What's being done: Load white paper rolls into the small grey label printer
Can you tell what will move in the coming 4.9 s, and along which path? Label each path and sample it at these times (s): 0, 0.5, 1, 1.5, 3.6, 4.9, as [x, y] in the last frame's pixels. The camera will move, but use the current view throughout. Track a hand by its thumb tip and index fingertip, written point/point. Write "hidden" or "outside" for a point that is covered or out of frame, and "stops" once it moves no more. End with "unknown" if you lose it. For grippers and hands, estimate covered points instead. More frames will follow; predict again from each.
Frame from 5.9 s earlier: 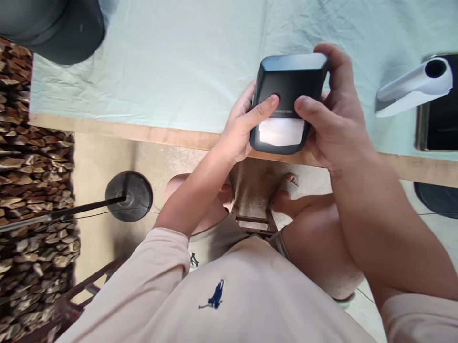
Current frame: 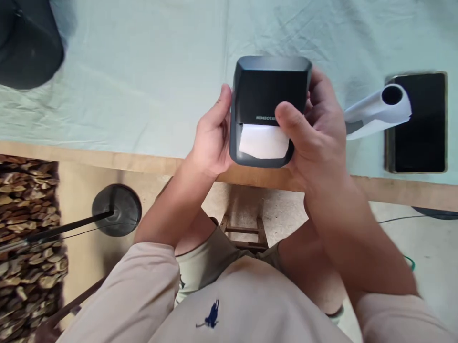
small grey label printer: [269, 111] [263, 112] [272, 121] [270, 130] [256, 133] [267, 128]
white paper roll with wide black core: [376, 109] [376, 109] [376, 109] [376, 109] [279, 100] [264, 159]
white paper roll with narrow black core: [264, 142] [261, 142] [274, 126] [279, 135] [316, 119] [316, 119]
left hand: [228, 86]/[258, 104] [226, 95]/[248, 103] [242, 95]/[270, 106] [254, 107]/[270, 109] [241, 106]/[263, 97] [247, 129]/[245, 92]
right hand: [281, 108]/[292, 68] [282, 109]/[276, 74] unknown

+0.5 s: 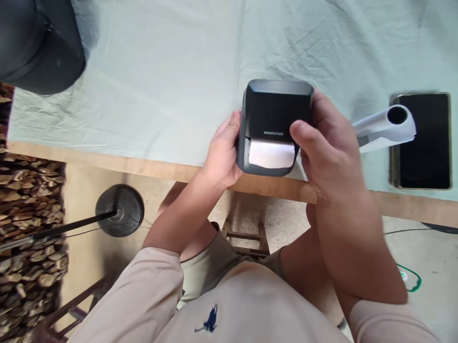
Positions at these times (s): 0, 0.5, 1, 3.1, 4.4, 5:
small grey label printer: [274, 127] [283, 136] [280, 143] [267, 146] [278, 141] [262, 155]
white paper roll with wide black core: [384, 127] [384, 127] [384, 127] [291, 117] [273, 170] [256, 179]
white paper roll with narrow black core: [271, 154] [285, 141] [288, 148] [327, 138] stops
left hand: [239, 109]/[259, 116] [256, 112]/[281, 121] [267, 122]/[281, 124] [255, 122]/[276, 114] [259, 142]/[257, 106] [228, 130]/[257, 126]

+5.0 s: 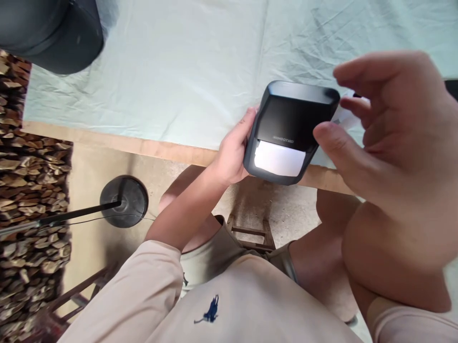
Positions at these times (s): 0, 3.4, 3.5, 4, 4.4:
small grey label printer: [289, 131] [293, 117] [294, 116] [296, 126] [294, 121]
white paper roll with narrow black core: [348, 112] [395, 130] [357, 155] [365, 97] [376, 88]
left hand: [256, 104]/[286, 101] [263, 103]/[281, 105] [262, 103]/[280, 107] [277, 94]/[297, 103] [271, 94]/[290, 89]
right hand: [314, 139]/[325, 80] [353, 154]/[358, 112] [341, 160]/[339, 123] [350, 118]/[359, 48] [340, 118]/[351, 62]

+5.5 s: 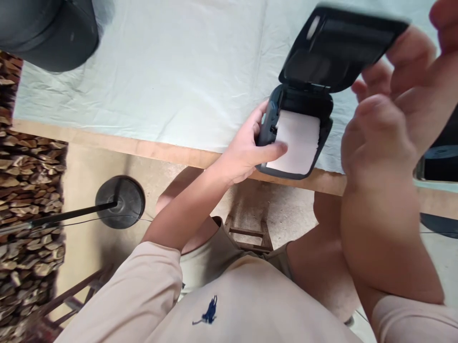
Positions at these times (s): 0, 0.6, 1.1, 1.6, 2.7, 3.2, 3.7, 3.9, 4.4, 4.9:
small grey label printer: [296, 126] [293, 127] [295, 127] [302, 130] [290, 114] [293, 116] [298, 121] [294, 129] [296, 126] [302, 131]
white paper roll with wide black core: hidden [412, 105] [412, 105] [412, 105] [412, 105] [398, 102] [432, 77] [321, 115] [294, 136] [297, 159]
white paper roll with narrow black core: [296, 140] [285, 159] [286, 156] [307, 134] [341, 99] stops
left hand: [298, 139]/[289, 97] [277, 105]/[296, 97] [258, 104]/[280, 111] [282, 112]/[303, 112] [259, 97]/[290, 98] [266, 99]/[295, 106] [275, 101]/[295, 101] [281, 109]/[292, 97] [287, 123]/[283, 91] [293, 134]/[285, 90]
right hand: [344, 110]/[344, 54] [296, 131]/[312, 74] [314, 152]/[341, 56] unknown

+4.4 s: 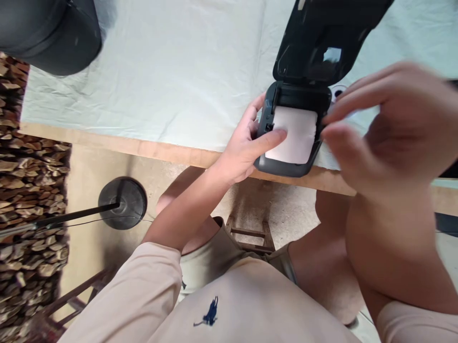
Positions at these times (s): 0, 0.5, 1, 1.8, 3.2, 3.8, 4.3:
small grey label printer: [295, 124] [301, 128] [292, 128] [295, 124] [294, 131] [292, 127] [302, 132]
white paper roll with wide black core: [293, 133] [296, 156] [294, 150] [311, 112] [286, 166] [279, 157] [301, 137]
left hand: [286, 121]/[282, 90] [292, 131]/[284, 89] [272, 114]/[294, 97] [275, 111]/[291, 96] [284, 117]/[297, 100] [258, 111]/[275, 113] [285, 111]/[307, 105]
right hand: [320, 134]/[324, 120] [357, 103]/[371, 60] [294, 161]/[292, 121] [326, 122]/[331, 109] [306, 139]/[308, 110] [312, 150]/[320, 85] [325, 132]/[326, 122]

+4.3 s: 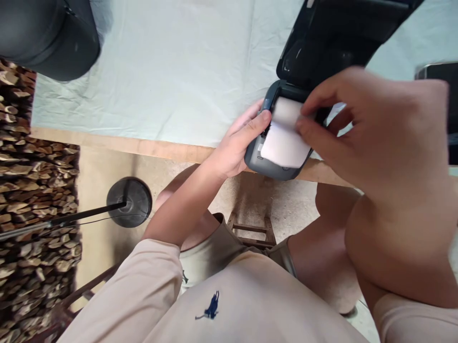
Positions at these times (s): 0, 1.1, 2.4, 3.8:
small grey label printer: [288, 124] [281, 111] [280, 117] [279, 120]
white paper roll with wide black core: [288, 129] [426, 44] hidden [381, 70]
white paper roll with narrow black core: [330, 95] [330, 95] [329, 67] [272, 151]
left hand: [269, 103]/[291, 97] [253, 97]/[279, 96] [262, 98]/[282, 90] [255, 106]/[261, 85]
right hand: [308, 123]/[310, 113] [390, 70]/[422, 28] [300, 115]/[310, 66] [272, 124]/[288, 73]

